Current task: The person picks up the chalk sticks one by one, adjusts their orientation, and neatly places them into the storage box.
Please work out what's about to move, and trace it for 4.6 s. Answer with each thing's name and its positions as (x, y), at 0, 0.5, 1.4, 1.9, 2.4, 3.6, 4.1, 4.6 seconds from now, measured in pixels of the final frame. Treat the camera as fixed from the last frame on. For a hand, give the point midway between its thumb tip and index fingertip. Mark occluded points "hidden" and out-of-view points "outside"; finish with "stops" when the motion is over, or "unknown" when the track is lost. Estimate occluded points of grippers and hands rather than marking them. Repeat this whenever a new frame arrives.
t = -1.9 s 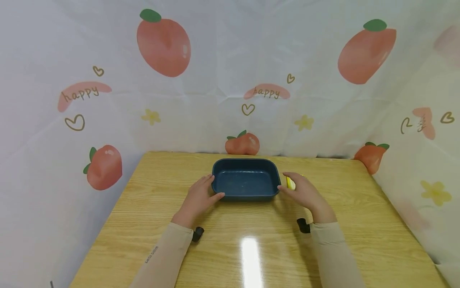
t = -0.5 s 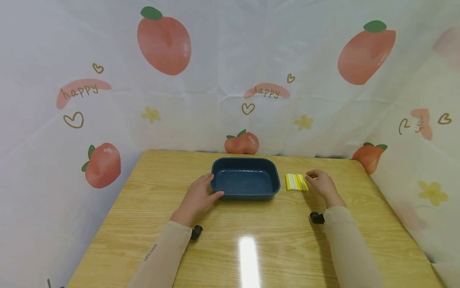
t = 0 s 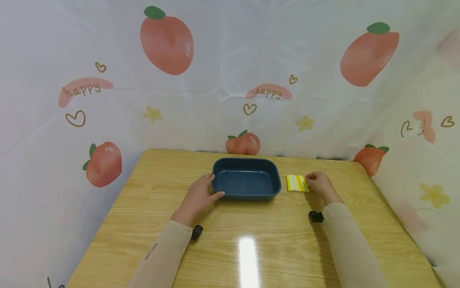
yellow chalk stick: (306, 184) (306, 184) (312, 186) (312, 181) (308, 174) (272, 163) (250, 162) (239, 164)
right hand: (305, 179) (305, 182) (309, 184) (311, 178) (305, 172) (270, 162) (247, 160) (236, 163)

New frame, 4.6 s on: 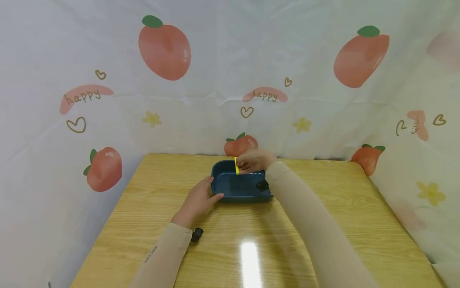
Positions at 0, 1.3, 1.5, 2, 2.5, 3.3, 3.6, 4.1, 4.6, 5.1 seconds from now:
yellow chalk stick: (236, 166) (228, 180) stops
right hand: (234, 165) (224, 177) (223, 177) (224, 180) (225, 183) (228, 176) (233, 173) (252, 166) (271, 168) (287, 172)

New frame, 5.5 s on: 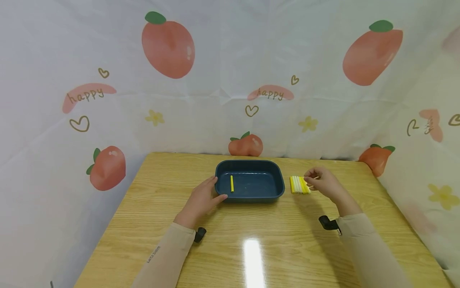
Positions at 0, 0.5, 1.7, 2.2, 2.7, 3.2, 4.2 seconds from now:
pale yellow chalk stick: (308, 186) (308, 186) (308, 186) (312, 191) (313, 189) (310, 179) (288, 167)
right hand: (303, 178) (304, 180) (307, 185) (309, 188) (310, 185) (306, 175) (284, 164)

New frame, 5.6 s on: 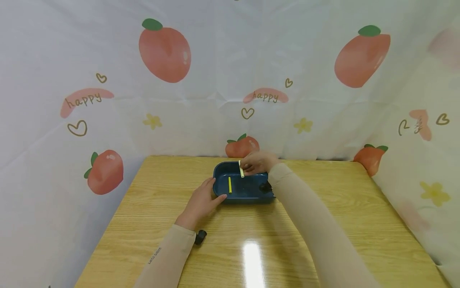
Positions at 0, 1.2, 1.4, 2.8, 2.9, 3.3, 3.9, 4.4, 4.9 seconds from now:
pale yellow chalk stick: (241, 169) (235, 181) (235, 182) (232, 185) stops
right hand: (238, 167) (232, 179) (231, 180) (240, 173) (242, 172) (253, 171) (271, 174) (288, 178) (299, 177)

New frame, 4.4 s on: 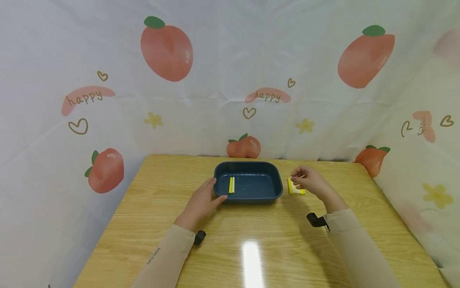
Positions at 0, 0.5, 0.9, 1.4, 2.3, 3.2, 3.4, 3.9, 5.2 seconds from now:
yellow chalk stick: (303, 189) (303, 189) (303, 189) (303, 186) (306, 190) (304, 181) (301, 178) (293, 173) (250, 167)
right hand: (290, 178) (301, 178) (302, 179) (301, 182) (304, 190) (300, 176) (298, 175) (290, 170) (249, 164)

